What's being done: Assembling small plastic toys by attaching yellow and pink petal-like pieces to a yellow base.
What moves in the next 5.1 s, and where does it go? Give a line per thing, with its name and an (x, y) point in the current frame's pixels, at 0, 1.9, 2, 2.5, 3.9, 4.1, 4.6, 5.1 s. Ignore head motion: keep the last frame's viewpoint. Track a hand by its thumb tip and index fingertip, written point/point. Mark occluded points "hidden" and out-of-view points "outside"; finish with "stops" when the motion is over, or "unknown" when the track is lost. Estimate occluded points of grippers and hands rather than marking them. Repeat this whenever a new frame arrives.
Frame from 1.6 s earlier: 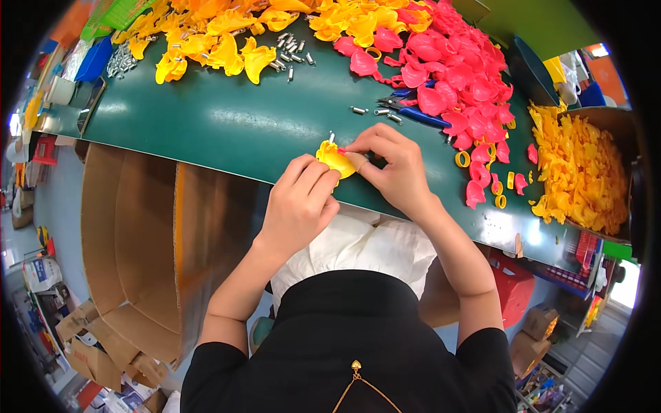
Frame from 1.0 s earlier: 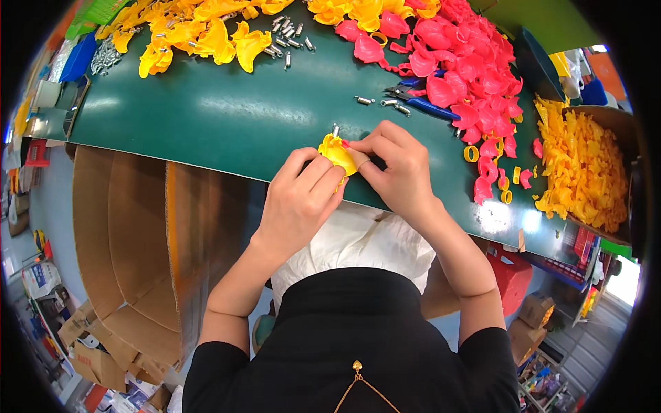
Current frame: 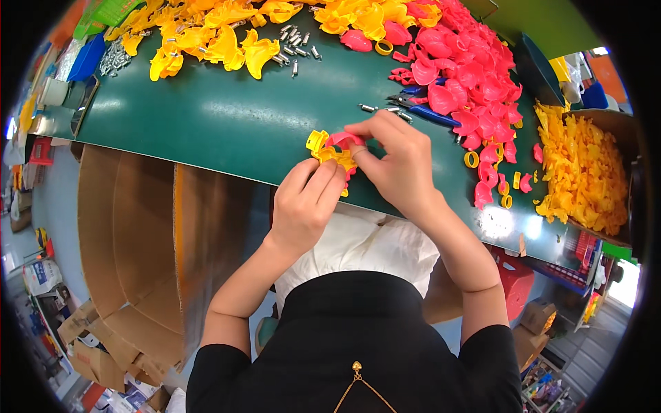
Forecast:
yellow toy shell with spring: (330, 155) (411, 210) (420, 211) (414, 205) (401, 204) (386, 186) (402, 195) (414, 208)
pink petal piece: (344, 140) (412, 204) (420, 206) (415, 198) (399, 218) (392, 207) (421, 219) hidden
small pink ridged strip: hidden (420, 193) (428, 194) hidden hidden hidden (404, 186) (420, 200)
yellow toy shell half: hidden hidden hidden hidden (448, 206) (427, 194) (442, 200) (430, 214)
left hand: (334, 188)/(339, 168) (390, 184)/(404, 179) (401, 188)/(417, 179) (396, 180)/(417, 177) (385, 198)/(412, 169) (373, 202)/(384, 149) (404, 226)/(401, 155) (412, 241)/(423, 169)
right hand: (357, 141)/(349, 129) (542, 123)/(549, 123) (531, 120)/(538, 122) (581, 164)/(584, 165) (443, 191)/(452, 162) (418, 188)/(431, 155) (423, 224)/(445, 180) (408, 240)/(434, 190)

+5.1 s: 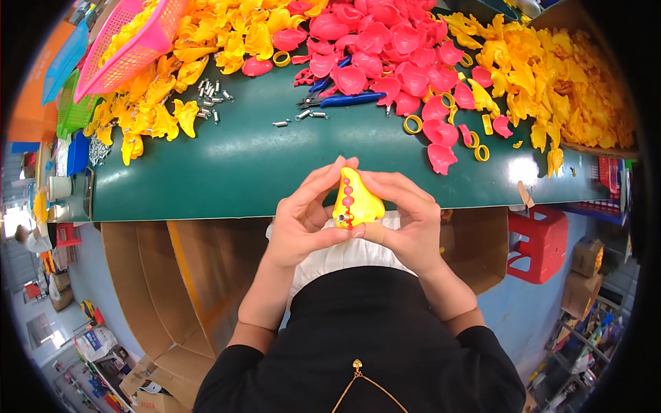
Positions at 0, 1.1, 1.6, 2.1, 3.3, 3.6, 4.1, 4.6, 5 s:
yellow toy shell with spring: (344, 201) (381, 192) (408, 108) (361, 164) hidden hidden hidden hidden hidden
small pink ridged strip: (348, 192) (378, 192) (404, 106) (358, 165) hidden hidden hidden hidden hidden
yellow toy shell half: (365, 202) (382, 202) (410, 118) (366, 174) hidden hidden hidden hidden hidden
blue-handled pliers: (337, 100) (337, 100) (337, 100) (337, 100) (335, 102) (334, 71) (564, 143) (575, 168) (573, 163)
left hand: (353, 235)/(343, 159) (374, 211)/(371, 172) (359, 171)/(361, 154) (353, 175)/(350, 156) (313, 113)/(307, 101) (269, 83)/(268, 75) (306, 71)/(301, 63) (363, 42)/(367, 12) (306, 85)/(316, 71)
right hand: (351, 235)/(360, 176) (383, 211)/(391, 162) (410, 131)/(418, 96) (361, 186)/(365, 152) (375, 80)/(380, 73) (355, 87)/(358, 75) (566, 160)/(550, 151) (570, 157)/(580, 167) (571, 162)/(579, 158)

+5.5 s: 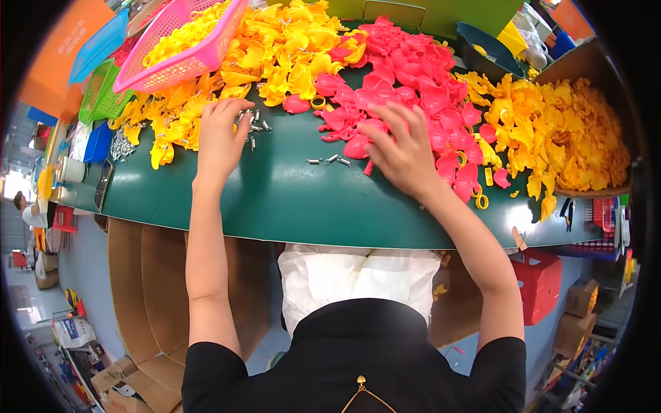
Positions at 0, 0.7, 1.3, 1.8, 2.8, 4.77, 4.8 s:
curved yellow shell piece: hidden (257, 74) (292, 185) (297, 188) hidden hidden hidden
yellow toy shell with spring: (222, 139) (222, 139) (222, 139) (222, 136) (301, 195) (306, 214) (306, 214)
left hand: (248, 117)/(250, 104) (240, 73)/(250, 79) (291, 203)/(286, 184) (223, 154)/(225, 142) (288, 200)/(288, 194) (311, 238)/(310, 222) (311, 237)/(311, 221)
right hand: (372, 147)/(366, 123) (381, 172)/(382, 167) (327, 137)/(323, 131) (309, 178)/(302, 168) (558, 218)/(561, 213) (326, 191)/(326, 185) (323, 193)/(324, 187)

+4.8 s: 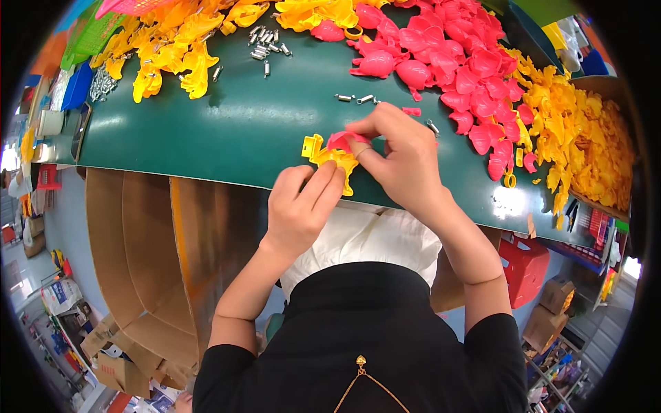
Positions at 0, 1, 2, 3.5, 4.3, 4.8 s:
yellow toy shell with spring: (333, 160) (343, 168) (345, 176) (337, 178) (339, 187) (383, 181)
pink petal piece: (346, 141) (346, 148) (345, 158) (335, 161) (331, 175) (362, 168)
small metal spring: hidden hidden (365, 162) (357, 163) (366, 176) (377, 157)
left hand: (329, 188)/(335, 169) (341, 183)/(341, 182) (346, 192)/(343, 175) (347, 199)/(341, 182) (348, 184)/(346, 163) (367, 201)/(361, 158)
right hand: (357, 137)/(360, 130) (360, 130)/(355, 113) (369, 159)/(362, 151) (364, 160)/(356, 158) (373, 182)/(364, 168) (386, 157)/(381, 150)

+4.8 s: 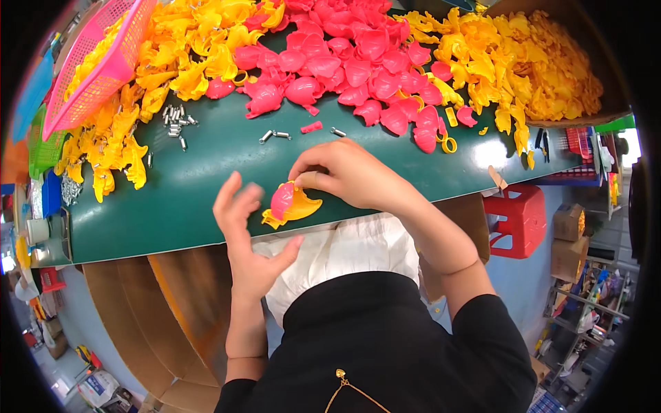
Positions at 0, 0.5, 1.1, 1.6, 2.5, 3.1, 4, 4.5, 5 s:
yellow toy shell with spring: (295, 206) (309, 193) (298, 195) (302, 197) (290, 200) (333, 197) (307, 198) (314, 200) (317, 202)
pink petal piece: (282, 199) (291, 205) (282, 204) (292, 204) (273, 193) (334, 222) (313, 221) (327, 218) (329, 221)
small metal spring: (291, 184) (299, 165) (285, 169) (292, 169) (283, 172) (319, 202) (282, 206) (302, 215) (315, 219)
small pink ridged strip: (337, 150) (337, 150) (337, 150) (303, 180) (320, 185) (335, 190) (295, 189) (306, 192) (320, 198)
yellow toy shell half: hidden hidden hidden hidden hidden (458, 70) (404, 126) (359, 174) (340, 199)
left hand: (293, 228)/(269, 194) (302, 212)/(299, 202) (295, 212)/(289, 205) (305, 212)/(294, 208) (298, 212)/(284, 194) (314, 208)/(331, 167) (289, 221)/(293, 164) (315, 227)/(295, 165) (330, 232)/(306, 165)
right hand: (298, 180)/(295, 176) (397, 119)/(410, 111) (370, 135)/(373, 121) (317, 187)/(315, 179) (307, 201)/(304, 188) (447, 79)/(449, 63) (344, 183)/(334, 139) (368, 197)/(357, 160) (332, 230)/(326, 176)

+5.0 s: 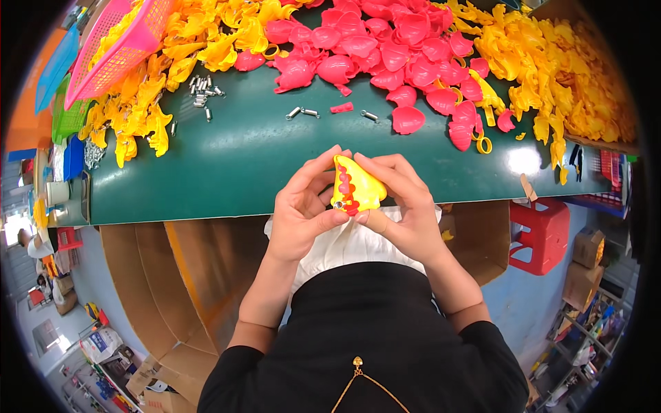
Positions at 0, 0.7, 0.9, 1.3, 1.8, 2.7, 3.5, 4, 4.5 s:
yellow toy shell with spring: (342, 187) (341, 190) (342, 198) (350, 210) (340, 202) (526, 167) (429, 180) (383, 174) (462, 269)
pink petal piece: (351, 209) (359, 214) (362, 216) (351, 199) (350, 190) hidden hidden hidden hidden
small metal spring: (338, 204) (342, 209) (343, 199) (313, 197) (310, 189) hidden (465, 180) (403, 173) hidden
small pink ridged strip: (345, 183) (344, 184) (337, 182) hidden hidden hidden (445, 179) (382, 173) hidden
yellow toy shell half: (366, 187) (364, 189) (359, 190) (358, 182) (351, 175) (528, 173) (426, 190) (386, 183) (462, 271)
yellow plastic ring: (483, 145) (483, 145) (483, 145) (483, 145) (483, 145) hidden (402, 184) hidden hidden
left hand: (351, 220)/(335, 147) (349, 221)/(334, 150) (342, 215)/(330, 152) (353, 234)/(335, 170) (340, 231)/(322, 174) (474, 158)/(482, 145) (401, 199)/(401, 156) (363, 191)/(366, 163) (224, 45)/(213, 39)
right hand: (354, 218)/(354, 161) (353, 225)/(354, 164) (344, 234)/(351, 159) (345, 230)/(352, 167) (356, 228)/(354, 173) (515, 175)/(540, 156) (412, 217)/(438, 161) (378, 196)/(384, 159) (452, 194)/(452, 174)

